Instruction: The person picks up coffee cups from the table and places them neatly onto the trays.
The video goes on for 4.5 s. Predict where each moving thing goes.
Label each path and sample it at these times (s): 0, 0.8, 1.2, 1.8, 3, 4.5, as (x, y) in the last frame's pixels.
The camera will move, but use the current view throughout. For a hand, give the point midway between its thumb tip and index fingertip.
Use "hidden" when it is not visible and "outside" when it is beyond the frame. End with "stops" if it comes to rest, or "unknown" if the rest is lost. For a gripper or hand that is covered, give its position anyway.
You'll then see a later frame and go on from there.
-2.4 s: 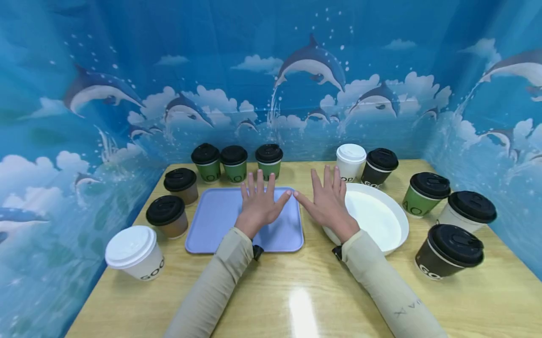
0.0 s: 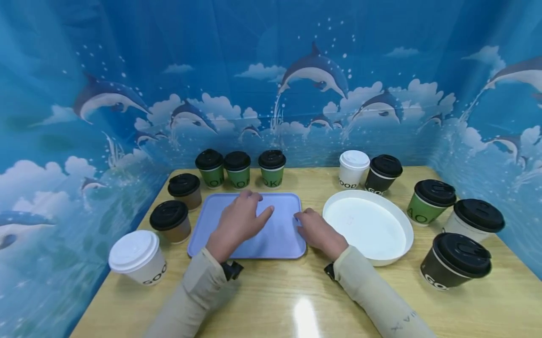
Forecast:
white coffee cup with white lid: (140, 258) (140, 258) (140, 258) (140, 258) (144, 257) (153, 258)
left hand: (266, 206) (233, 224) (206, 233) (162, 239) (151, 242) (153, 240)

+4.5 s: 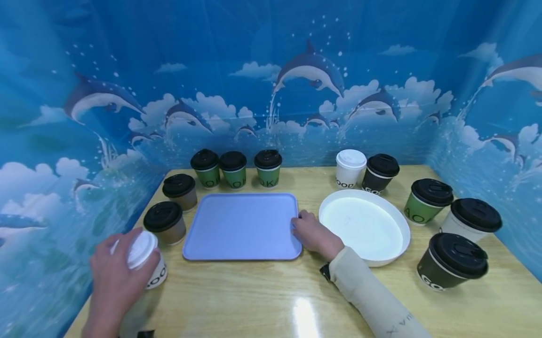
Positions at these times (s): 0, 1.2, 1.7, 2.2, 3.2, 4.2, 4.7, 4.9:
white coffee cup with white lid: (145, 260) (159, 258) (167, 256) (175, 250) (183, 243) (188, 238) (191, 235) (193, 234)
left hand: (146, 241) (159, 241) (169, 238) (178, 232) (188, 226) (194, 223) (195, 220) (197, 219)

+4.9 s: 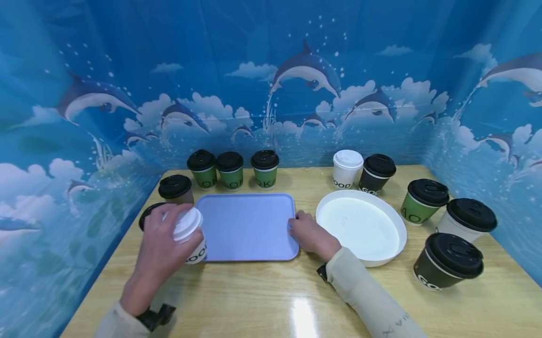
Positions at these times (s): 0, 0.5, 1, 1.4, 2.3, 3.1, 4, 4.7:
white coffee cup with white lid: (189, 236) (191, 234) (191, 229) (192, 226) (199, 219) (202, 212) (204, 205) (206, 199)
left hand: (193, 220) (196, 218) (195, 212) (197, 209) (203, 202) (206, 195) (208, 189) (209, 182)

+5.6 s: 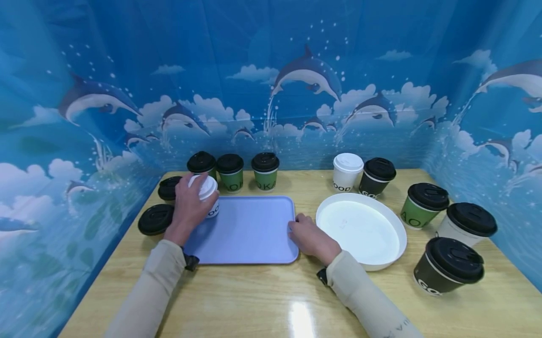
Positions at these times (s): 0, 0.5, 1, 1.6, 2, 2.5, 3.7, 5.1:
left hand: (209, 183) (208, 183) (208, 184) (204, 185) (187, 198) (170, 211) (167, 217) (166, 211)

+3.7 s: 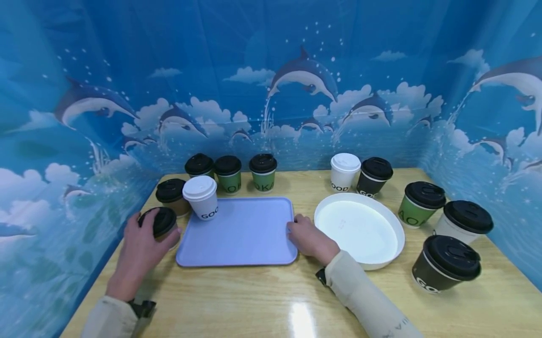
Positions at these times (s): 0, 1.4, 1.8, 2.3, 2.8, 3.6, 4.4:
brown coffee cup with black lid: (161, 226) (165, 226) (168, 226) (173, 225) (176, 228) (177, 231) (187, 235)
left hand: (165, 220) (164, 214) (169, 214) (174, 214) (178, 216) (180, 218) (192, 223)

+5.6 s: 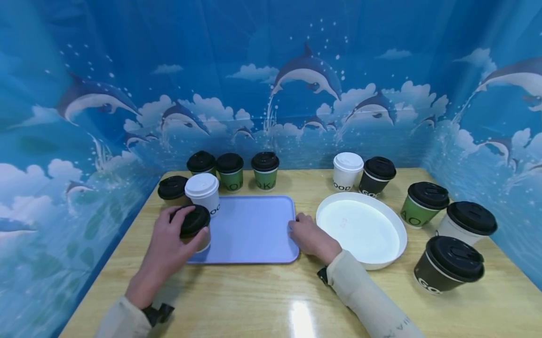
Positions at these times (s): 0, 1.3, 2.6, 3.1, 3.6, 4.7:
left hand: (198, 218) (199, 220) (194, 212) (186, 197) (186, 179) (170, 158)

